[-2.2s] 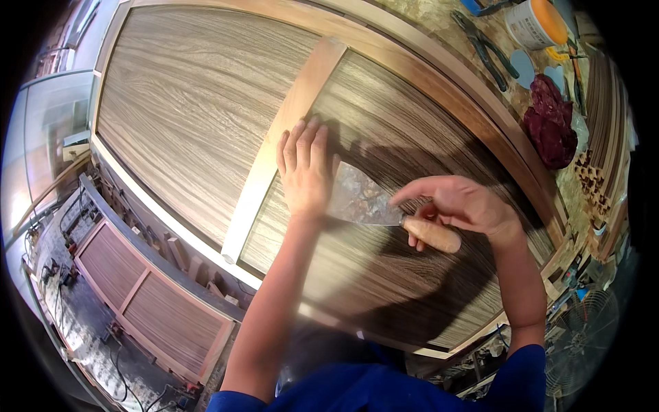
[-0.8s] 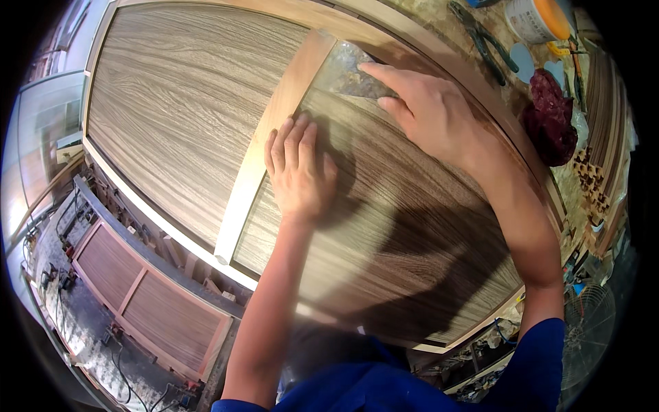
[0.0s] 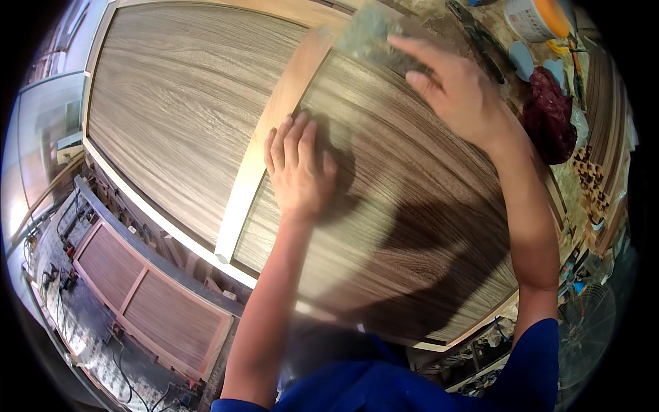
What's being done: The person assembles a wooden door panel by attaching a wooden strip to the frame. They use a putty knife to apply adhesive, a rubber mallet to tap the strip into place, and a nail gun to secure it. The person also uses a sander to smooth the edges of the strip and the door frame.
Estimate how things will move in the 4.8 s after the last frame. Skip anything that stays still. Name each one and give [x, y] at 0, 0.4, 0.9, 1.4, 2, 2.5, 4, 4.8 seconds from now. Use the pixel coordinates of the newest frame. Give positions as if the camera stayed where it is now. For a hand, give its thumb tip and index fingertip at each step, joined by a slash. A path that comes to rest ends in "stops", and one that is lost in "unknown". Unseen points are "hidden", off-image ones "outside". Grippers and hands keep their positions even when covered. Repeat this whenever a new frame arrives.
putty knife with wooden handle: [386, 43] [345, 30] hidden hidden hidden hidden hidden hidden
left hand: [323, 154]/[312, 122] [324, 154]/[314, 122] [321, 157]/[311, 126] [339, 148]/[320, 119] [300, 192]/[293, 165] [235, 266]/[225, 249] [270, 301]/[266, 288] [253, 310]/[247, 298]
right hand: [414, 74]/[396, 40] [356, 29]/[347, 22] [369, 4]/[378, 1] [471, 14]/[471, 2] [401, 334]/[404, 335] [392, 347]/[392, 345] [457, 332]/[466, 329] [538, 232]/[555, 231]

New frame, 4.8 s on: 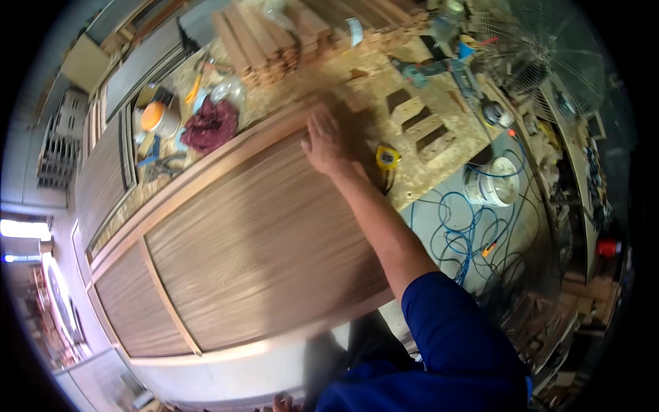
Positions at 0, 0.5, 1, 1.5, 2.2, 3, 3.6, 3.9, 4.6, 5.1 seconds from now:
cardboard box of sanding discs: hidden [560, 97] [560, 97] [560, 97] [560, 97] [557, 151] [531, 262] [492, 304] [218, 142] [182, 101]
new pale blue sanding disc: hidden hidden hidden hidden [558, 96] [557, 150] [547, 273] [509, 343] [252, 330] [241, 262]
left hand: [288, 395]/[281, 390] [291, 305]/[298, 304] unknown
right hand: [303, 140]/[311, 115] [413, 315]/[413, 313] [460, 289]/[455, 289] [521, 272]/[525, 267] [554, 102]/[548, 109] [559, 165]/[558, 169] [540, 251]/[538, 249] [506, 275]/[507, 272] [266, 122]/[273, 136] [204, 91]/[209, 94]

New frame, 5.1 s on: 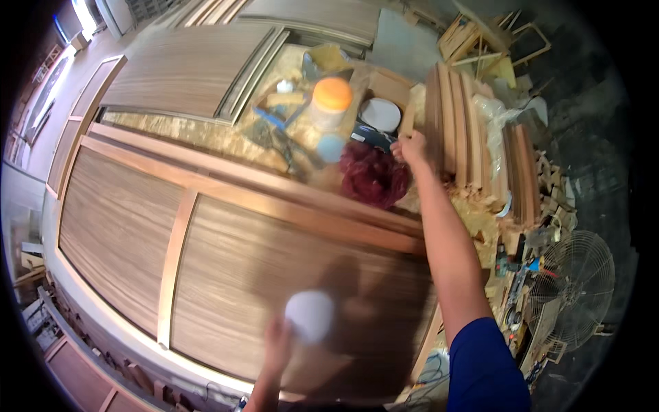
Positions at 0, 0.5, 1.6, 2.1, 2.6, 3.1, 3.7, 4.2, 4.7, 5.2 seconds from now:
new pale blue sanding disc: [310, 315] [376, 309] [526, 342] [512, 370] [505, 365] [510, 363] [517, 383] [512, 392] [509, 393] [514, 389]
worn grey sanding disc: hidden hidden [498, 368] [488, 391] [504, 385] [482, 355] [528, 370] stops
pneumatic orbital sander: [514, 320] [514, 320] [491, 372] [487, 393] [497, 380] [513, 376] [510, 385] [500, 392] [502, 392] [513, 387]
left hand: [287, 320]/[289, 319] [344, 301]/[343, 297] [500, 388]/[510, 347] [480, 410]/[488, 371] [480, 392]/[489, 368] [491, 396]/[495, 368] [503, 395]/[507, 372] [496, 396]/[504, 379] [498, 395]/[502, 379] [498, 391]/[514, 373]
right hand: [400, 132]/[398, 137] [374, 303]/[377, 310] [496, 360]/[485, 362] [495, 382]/[485, 386] [497, 394]/[497, 397] [477, 358]/[472, 360] [513, 380]/[512, 380] [513, 385]/[510, 387] [508, 387]/[519, 372] [506, 381]/[501, 369]

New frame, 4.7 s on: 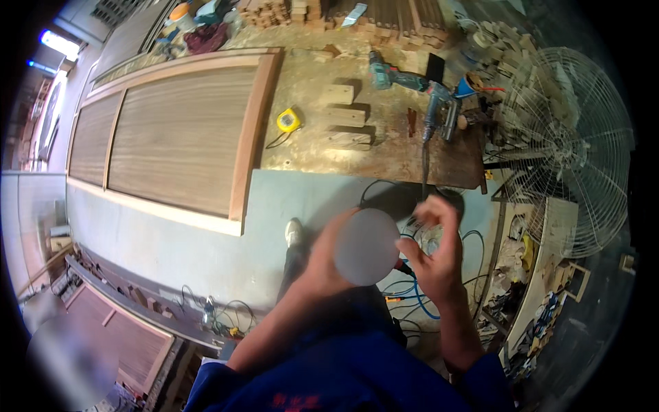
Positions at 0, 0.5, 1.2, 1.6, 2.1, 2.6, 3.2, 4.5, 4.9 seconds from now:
wood-framed door panel: [142, 142] [142, 142] [142, 142] [142, 142] [142, 142] [126, 143] [97, 108] [116, 143] [122, 143]
new pale blue sanding disc: [367, 247] [409, 268] hidden hidden hidden hidden hidden hidden hidden
pneumatic orbital sander: [368, 250] [409, 262] [463, 164] stops
left hand: [378, 267]/[357, 213] [397, 266]/[416, 223] [218, 295]/[199, 277] [154, 268]/[149, 261] [119, 215]/[124, 215] [104, 193]/[115, 195] [83, 131]/[91, 123] [98, 204]/[111, 198] [102, 207]/[115, 205]
right hand: [387, 243]/[411, 211] [414, 248]/[405, 224] [415, 181]/[422, 168] [221, 219]/[217, 210] [138, 187]/[138, 181] [132, 210]/[127, 200] [58, 123]/[59, 111] [140, 77]/[157, 80] [150, 81]/[165, 88]

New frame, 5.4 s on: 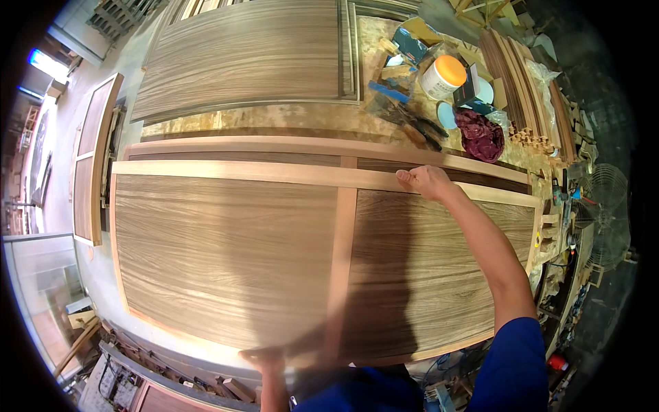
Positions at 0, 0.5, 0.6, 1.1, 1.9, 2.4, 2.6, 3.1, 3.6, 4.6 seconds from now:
wood-framed door panel: [319, 263] [325, 262] [315, 265] [365, 262] [395, 272] [404, 266] stops
pneumatic orbital sander: [576, 244] [576, 244] [576, 244] [576, 244] [576, 244] [576, 244] [576, 244] [576, 244] [568, 239] [547, 196]
left hand: [243, 347]/[250, 338] [244, 349]/[256, 332] [241, 349]/[257, 328] [239, 334]/[251, 322] [249, 323]/[256, 307] [246, 296]/[228, 292] [380, 273]/[377, 258] [525, 217]/[528, 199] [528, 214]/[531, 197] [504, 196]/[500, 178]
right hand: [398, 173]/[413, 186] [407, 166]/[422, 167] [422, 144]/[437, 151] [506, 302]/[513, 305] [512, 295]/[508, 301] [489, 329]/[489, 330] [507, 308]/[510, 307] [565, 253]/[571, 250] [564, 245]/[572, 234] [531, 199]/[535, 187]

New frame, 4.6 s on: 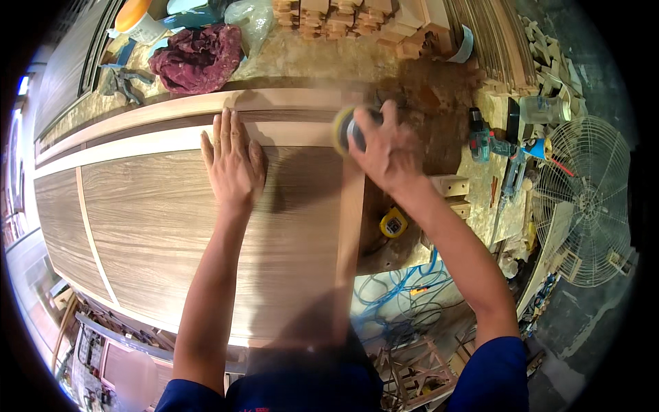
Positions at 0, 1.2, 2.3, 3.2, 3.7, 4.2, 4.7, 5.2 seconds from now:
pneumatic orbital sander: [357, 132] [363, 110] [354, 126] [354, 164] [360, 156] [363, 214] [361, 189] [372, 315]
right hand: [354, 140]/[361, 115] [358, 119]/[364, 96] [353, 140]/[359, 114] [354, 172]/[359, 150] [357, 179]/[362, 151] [357, 220]/[361, 194] [350, 190]/[355, 166] [358, 314]/[363, 293]

